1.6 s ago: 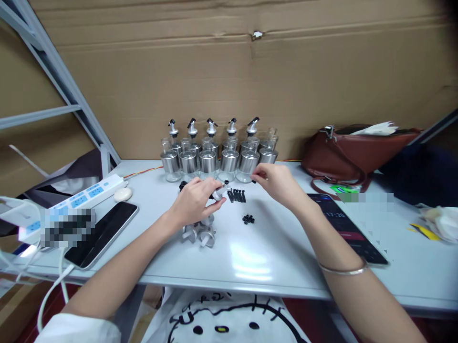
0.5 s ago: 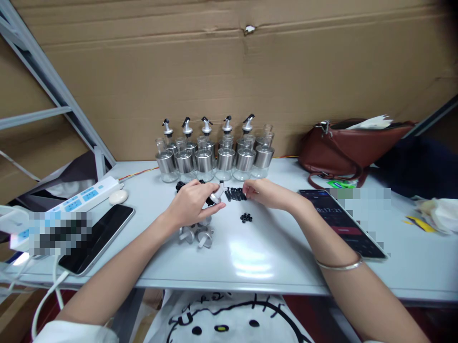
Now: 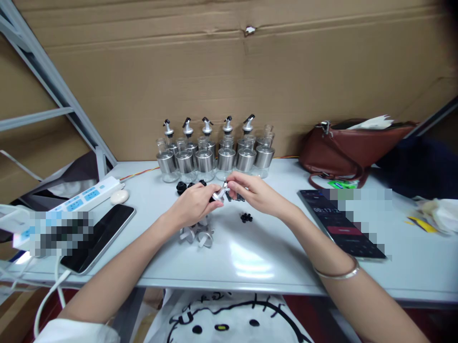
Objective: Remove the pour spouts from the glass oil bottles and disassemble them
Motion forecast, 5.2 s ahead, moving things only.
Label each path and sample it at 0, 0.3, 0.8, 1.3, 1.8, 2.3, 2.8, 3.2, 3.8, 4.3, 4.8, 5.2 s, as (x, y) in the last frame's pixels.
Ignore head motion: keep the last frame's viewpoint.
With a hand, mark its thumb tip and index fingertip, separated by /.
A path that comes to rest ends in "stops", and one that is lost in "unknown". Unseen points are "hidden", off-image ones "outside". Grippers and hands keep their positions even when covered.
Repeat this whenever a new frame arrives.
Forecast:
small black spout cap: (225, 185) (229, 190) hidden hidden hidden hidden hidden (247, 205) (247, 212) hidden hidden hidden
silver spout body: (220, 194) (222, 196) (220, 197) (222, 197) (220, 193) (217, 188) (216, 184) (216, 183) (216, 185) (219, 191) (212, 197) (208, 197)
left hand: (223, 201)/(221, 195) (225, 204)/(224, 197) (213, 201)/(219, 201) (212, 199)/(220, 201) (216, 195)/(222, 194) (217, 190)/(219, 187) (213, 186)/(215, 183) (213, 186)/(215, 183) (214, 187)/(216, 185) (218, 194)/(221, 188) (204, 196)/(213, 192) (202, 198)/(203, 200)
right hand: (228, 182)/(227, 189) (228, 183)/(231, 194) (224, 187)/(232, 200) (226, 188)/(239, 200) (228, 189)/(241, 198) (233, 179)/(240, 194) (244, 195)/(243, 198) (256, 206)/(246, 209) (257, 206)/(244, 217) (235, 195)/(227, 195) (212, 202)/(218, 203) (211, 197)/(218, 208)

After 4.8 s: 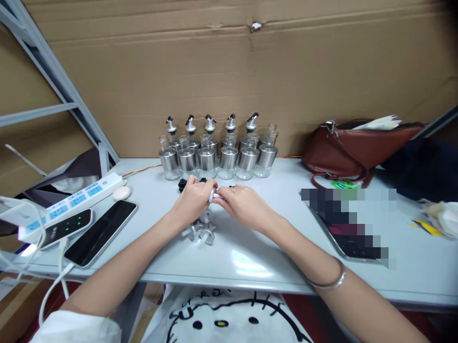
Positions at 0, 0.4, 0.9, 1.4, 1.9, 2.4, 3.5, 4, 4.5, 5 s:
silver spout body: (213, 195) (209, 195) (207, 196) (209, 193) (233, 168) (228, 172) (221, 191) (212, 204) (210, 208) (210, 208)
black rubber stopper: hidden hidden hidden (202, 192) (184, 176) (190, 178) hidden hidden hidden hidden
left hand: (206, 194)/(215, 190) (203, 196)/(205, 198) (210, 181)/(201, 189) (195, 191)/(197, 196) (176, 180)/(187, 173) (184, 177)/(192, 176) (198, 185)/(199, 181) (194, 176)/(194, 176) (191, 179)/(191, 179) (192, 181)/(191, 179)
right hand: (214, 200)/(219, 201) (213, 195)/(219, 206) (209, 190)/(223, 209) (214, 198)/(218, 200) (236, 175)/(234, 182) (232, 178)/(230, 184) (225, 195)/(221, 193) (218, 209)/(213, 205) (214, 209)/(205, 201) (229, 162)/(223, 157)

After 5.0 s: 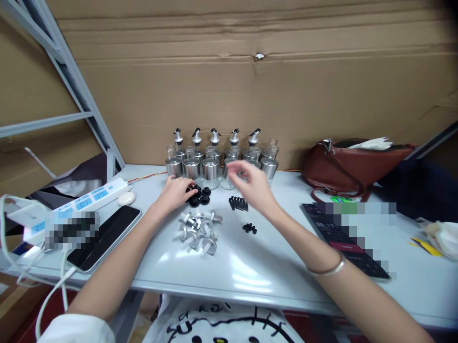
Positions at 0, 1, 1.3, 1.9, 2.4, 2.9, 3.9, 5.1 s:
glass oil bottle with steel sleeve: (253, 155) (264, 122) (246, 212) (235, 233) (239, 242) (236, 234) (260, 169) (253, 155)
black spout lever: (256, 131) (347, 63) (265, 161) (250, 192) (255, 197) (252, 181) (304, 128) (242, 191)
silver spout body: (253, 139) (321, 79) (260, 170) (246, 201) (250, 204) (246, 198) (298, 140) (233, 198)
black rubber stopper: hidden (306, 89) hidden hidden hidden (244, 208) hidden (228, 201)
left hand: (196, 189)/(195, 187) (211, 188)/(211, 171) (247, 233)/(235, 182) (245, 248)/(247, 213) (243, 261)/(243, 236) (243, 254)/(240, 231) (208, 186)/(207, 177) (236, 210)/(236, 190)
right hand: (233, 173)/(228, 168) (314, 73)/(325, 59) (235, 167)/(244, 165) (223, 202)/(229, 210) (243, 202)/(246, 226) (237, 176)/(238, 204) (271, 146)/(285, 147) (230, 193)/(231, 194)

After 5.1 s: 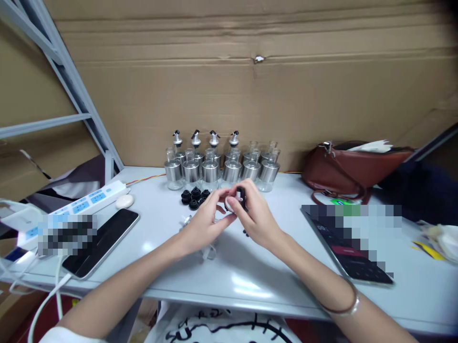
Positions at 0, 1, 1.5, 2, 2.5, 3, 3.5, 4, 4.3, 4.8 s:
black spout lever: (243, 195) (251, 211) (255, 206) (255, 211) (253, 210) (251, 207) (250, 207) hidden hidden hidden
silver spout body: (233, 202) (236, 229) (230, 219) (229, 218) (229, 217) (228, 217) (227, 218) (223, 216) (223, 215) (220, 209)
black rubber stopper: (228, 205) (227, 234) hidden hidden hidden hidden hidden hidden hidden hidden
left hand: (236, 214)/(236, 193) (249, 245)/(238, 232) (236, 226)/(233, 216) (235, 224)/(233, 214) (232, 223)/(232, 214) (231, 222)/(231, 213) (225, 222)/(230, 214) (219, 220)/(223, 214) (221, 219)/(221, 216) (226, 214)/(220, 207)
right hand: (230, 197)/(231, 198) (258, 200)/(241, 211) (254, 200)/(255, 204) (261, 200)/(251, 200) (256, 205)/(247, 201) (257, 208)/(249, 203) (257, 208)/(248, 204) (239, 198)/(238, 206) (230, 210)/(236, 218) (242, 205)/(240, 208)

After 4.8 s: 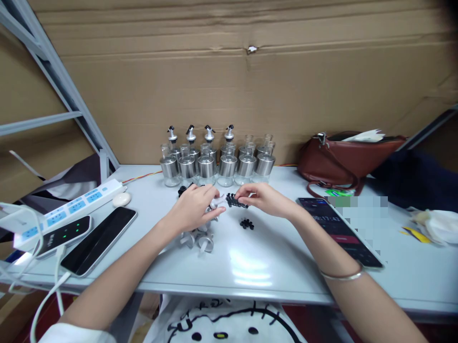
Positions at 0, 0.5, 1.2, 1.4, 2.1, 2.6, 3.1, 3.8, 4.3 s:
silver spout body: (216, 203) (218, 206) (219, 206) (219, 206) (216, 205) (212, 206) (211, 202) (223, 191) (224, 190)
small black spout cap: (235, 200) (248, 207) (250, 217) (250, 217) hidden hidden hidden hidden hidden
black rubber stopper: hidden hidden hidden hidden hidden hidden (206, 202) (182, 184) (193, 189)
left hand: (222, 208)/(216, 201) (225, 211)/(219, 205) (224, 212)/(220, 206) (223, 212)/(220, 205) (203, 209)/(214, 203) (202, 206)/(204, 209) (205, 194)/(205, 198) (174, 184)/(184, 181) (186, 189)/(195, 189)
right hand: (238, 199)/(236, 202) (254, 210)/(248, 210) (260, 219)/(250, 221) (258, 221)/(249, 221) (219, 209)/(220, 205) (214, 207)/(221, 210) (213, 194)/(224, 216) (228, 194)/(220, 190) (229, 193)/(222, 190)

